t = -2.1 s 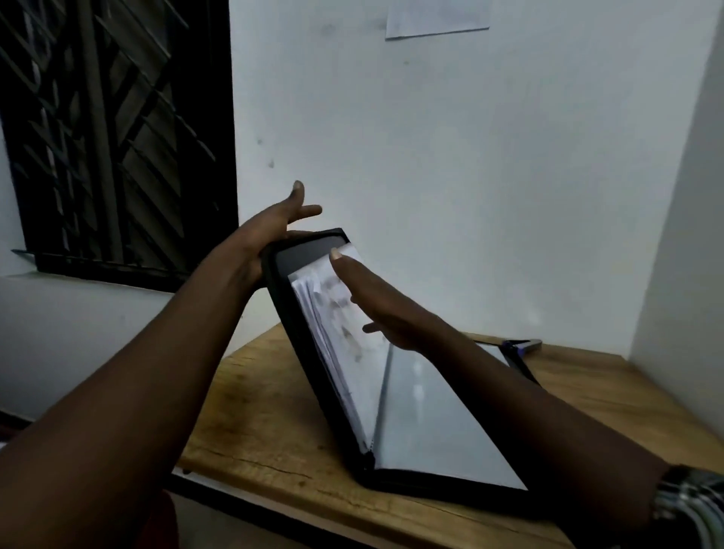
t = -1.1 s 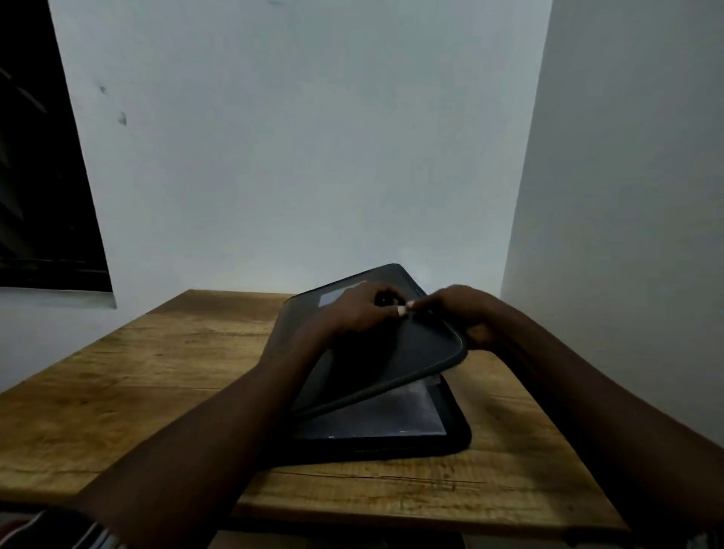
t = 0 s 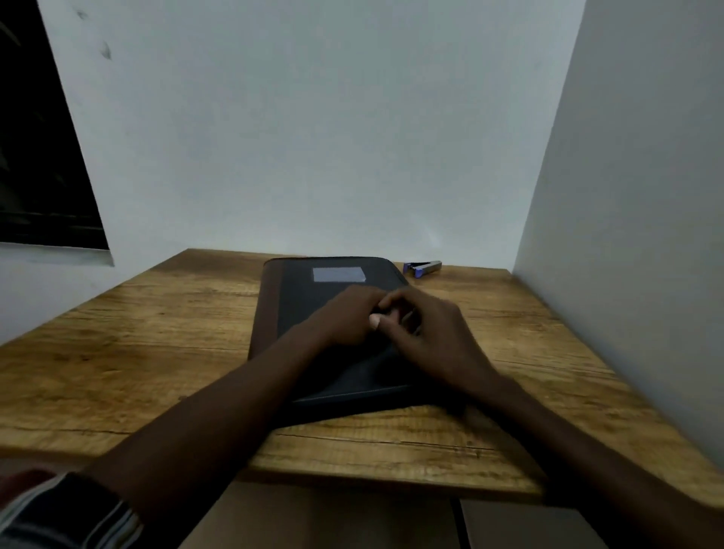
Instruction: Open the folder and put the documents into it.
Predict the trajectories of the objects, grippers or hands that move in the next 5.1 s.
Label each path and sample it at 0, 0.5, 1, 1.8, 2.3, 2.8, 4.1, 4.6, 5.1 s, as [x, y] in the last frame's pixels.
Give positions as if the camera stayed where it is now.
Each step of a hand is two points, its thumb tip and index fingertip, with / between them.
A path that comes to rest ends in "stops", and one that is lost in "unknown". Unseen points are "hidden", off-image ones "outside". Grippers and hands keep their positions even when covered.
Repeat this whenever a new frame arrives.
black zippered document folder: [339, 328] [346, 325] [341, 330] [347, 326] [338, 325] [346, 340] [328, 323] [321, 328] [333, 329]
left hand: [388, 319]/[387, 320] [382, 308]/[384, 302] [386, 314]/[389, 308] [391, 313]/[400, 303] [390, 324]/[389, 285] [387, 349]/[389, 299] [375, 330]/[383, 310] [363, 323]/[356, 316] [375, 320]/[380, 308]
right hand: [373, 320]/[379, 308] [262, 416]/[274, 423] [290, 407]/[299, 420] [471, 360]/[471, 369] [452, 325]/[442, 327] [421, 296]/[415, 299] unknown

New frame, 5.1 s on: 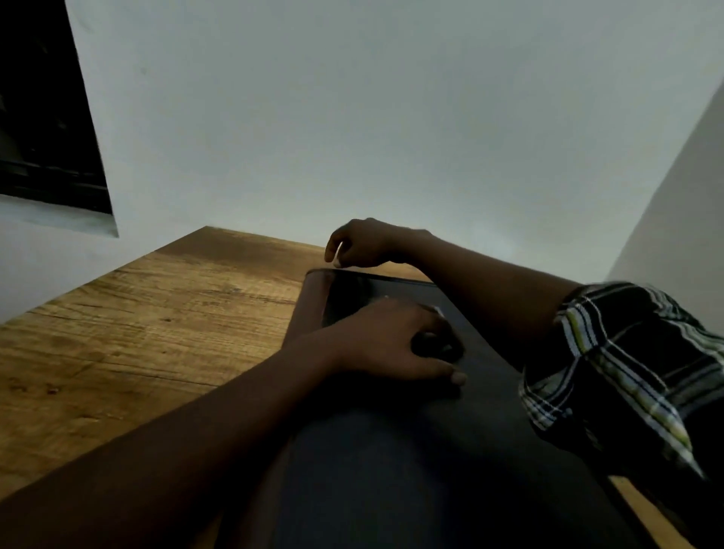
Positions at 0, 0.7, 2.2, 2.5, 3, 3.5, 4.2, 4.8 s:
black zippered document folder: [413, 385] [406, 404] [226, 299] [220, 298] [211, 295] [201, 286] stops
small blue and silver stapler: [485, 281] [485, 281] [485, 281] [485, 281] [485, 281] [485, 281] [485, 281] [469, 279]
left hand: [464, 371]/[461, 346] [452, 423]/[399, 357] [212, 266]/[210, 266] [204, 263]/[206, 260] [200, 262]/[203, 259] [273, 273]/[268, 249] [439, 277]/[428, 256] [452, 265]/[442, 256]
right hand: [339, 265]/[326, 259] [462, 397]/[485, 329] [255, 290]/[278, 287] [249, 285]/[271, 284] [244, 282]/[266, 278] [330, 297]/[358, 268] [479, 303]/[504, 287] [458, 276]/[468, 265]

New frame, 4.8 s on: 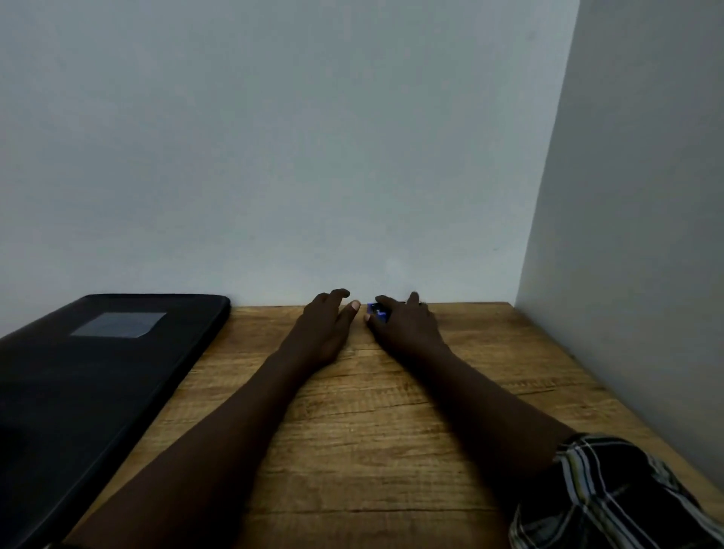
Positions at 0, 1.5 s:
small blue and silver stapler: [385, 311] [221, 333]
left hand: [354, 303]/[348, 293] [168, 301]/[174, 298]
right hand: [365, 313]/[379, 296] [226, 340]/[255, 302]

